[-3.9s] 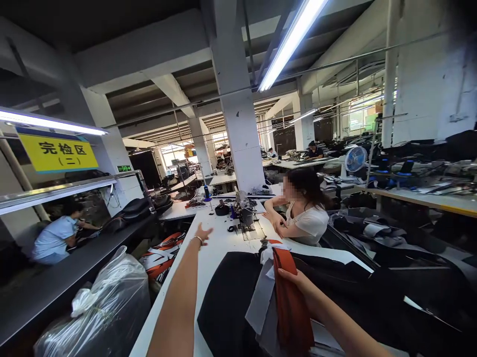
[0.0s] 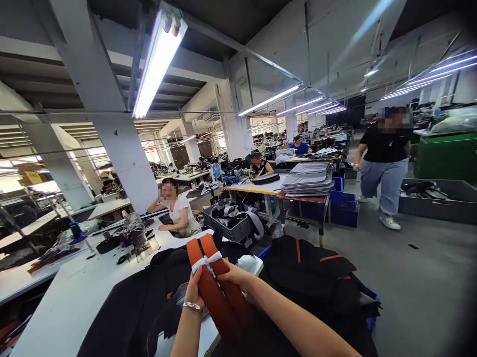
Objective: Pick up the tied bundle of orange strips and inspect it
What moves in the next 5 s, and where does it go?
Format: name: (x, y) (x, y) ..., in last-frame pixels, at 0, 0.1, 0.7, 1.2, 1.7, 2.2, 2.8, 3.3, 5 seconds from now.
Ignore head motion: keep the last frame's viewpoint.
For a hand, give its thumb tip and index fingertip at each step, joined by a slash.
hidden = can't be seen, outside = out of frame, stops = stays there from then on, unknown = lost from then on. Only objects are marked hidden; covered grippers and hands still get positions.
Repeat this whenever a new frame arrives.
tied bundle of orange strips: (212, 280) (215, 280) (232, 283) (228, 261) (220, 262) (219, 265) (227, 275) (225, 286) (201, 307)
left hand: (203, 267)/(202, 266) (206, 268)/(203, 267) (229, 271)/(221, 267) (218, 255)/(211, 248) (211, 257)/(207, 251) (213, 258)/(210, 254) (221, 265)/(217, 262) (220, 276)/(215, 275) unknown
right hand: (217, 283)/(213, 266) (218, 285)/(214, 267) (237, 282)/(232, 271) (234, 249)/(233, 241) (225, 253)/(225, 244) (226, 261)/(225, 253) (232, 273)/(229, 261) (229, 284)/(226, 273) (206, 333)/(197, 318)

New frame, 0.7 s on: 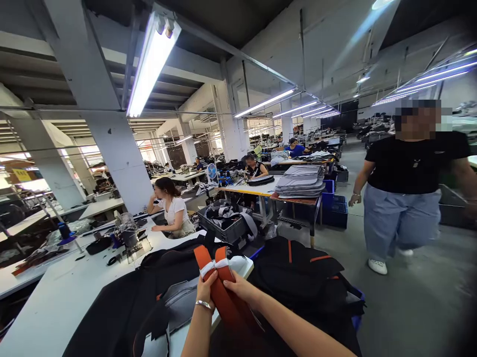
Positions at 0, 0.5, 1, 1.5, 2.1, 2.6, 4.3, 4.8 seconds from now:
tied bundle of orange strips: (219, 282) (216, 260) (209, 261) (207, 264) (215, 273) (213, 285) (189, 305) (185, 308)
left hand: (217, 270)/(210, 266) (206, 254)/(200, 247) (200, 256)/(196, 250) (202, 257)/(200, 254) (210, 263)/(206, 261) (208, 275)/(204, 274) unknown
right hand: (223, 281)/(220, 270) (222, 249)/(222, 240) (213, 252)/(214, 243) (213, 260)/(214, 252) (219, 271)/(218, 260) (216, 282)/(214, 272) (192, 331)/(184, 316) (191, 339)/(181, 320)

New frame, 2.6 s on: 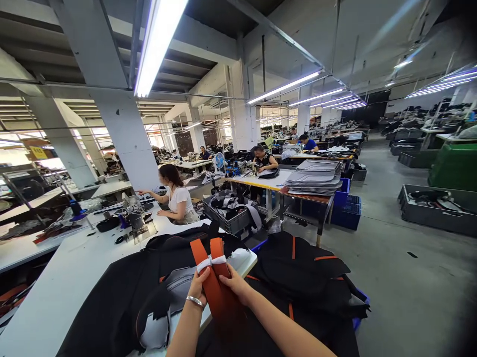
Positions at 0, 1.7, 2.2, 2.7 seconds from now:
tied bundle of orange strips: (215, 278) (190, 294) (186, 298) (184, 305)
right hand: (220, 277)/(218, 265) (192, 322)/(185, 304) (190, 331)/(182, 309) (192, 341)/(178, 313)

